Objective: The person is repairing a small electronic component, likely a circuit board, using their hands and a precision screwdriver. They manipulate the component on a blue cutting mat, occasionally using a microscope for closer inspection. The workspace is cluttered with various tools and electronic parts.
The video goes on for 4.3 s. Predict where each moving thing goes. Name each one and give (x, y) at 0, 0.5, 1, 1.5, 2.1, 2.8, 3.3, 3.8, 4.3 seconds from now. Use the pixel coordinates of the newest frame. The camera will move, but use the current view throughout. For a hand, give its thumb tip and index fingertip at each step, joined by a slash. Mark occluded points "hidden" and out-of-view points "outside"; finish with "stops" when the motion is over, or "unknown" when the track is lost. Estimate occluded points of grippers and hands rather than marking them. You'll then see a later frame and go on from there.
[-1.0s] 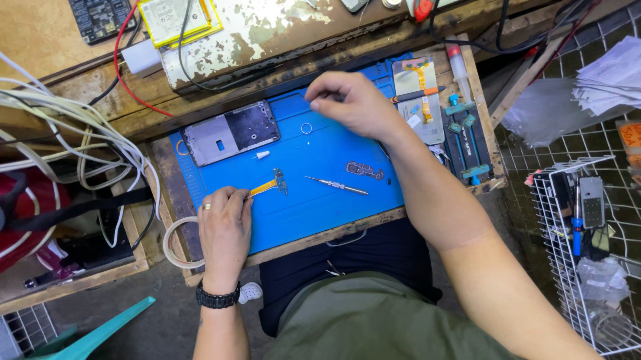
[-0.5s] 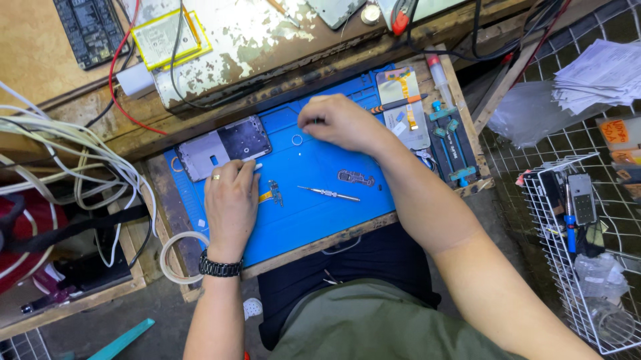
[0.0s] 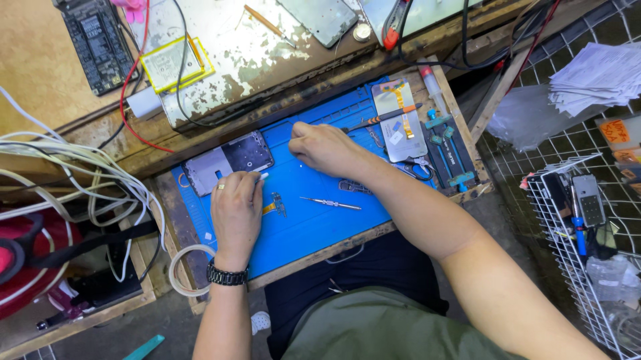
small green circuit board: hidden hidden hidden hidden hidden hidden (141, 82) (261, 135) (273, 139)
small white plastic cap: (264, 176) (283, 139) (283, 137) (281, 140) (281, 140) (281, 140) (281, 140) (281, 140) hidden
left hand: (262, 182)/(258, 176) (277, 143)/(275, 140) (276, 147)/(268, 137) (212, 74)/(206, 69) outside outside (156, 67)/(156, 75) (266, 141)/(240, 124) (280, 145)/(262, 127)
right hand: (298, 157)/(299, 154) (294, 146)/(295, 139) (293, 141)/(293, 133) (292, 136)/(293, 130) (290, 128)/(291, 121) (293, 128)/(293, 122) (293, 133)/(293, 127) (291, 138)/(281, 120) (289, 138)/(281, 131)

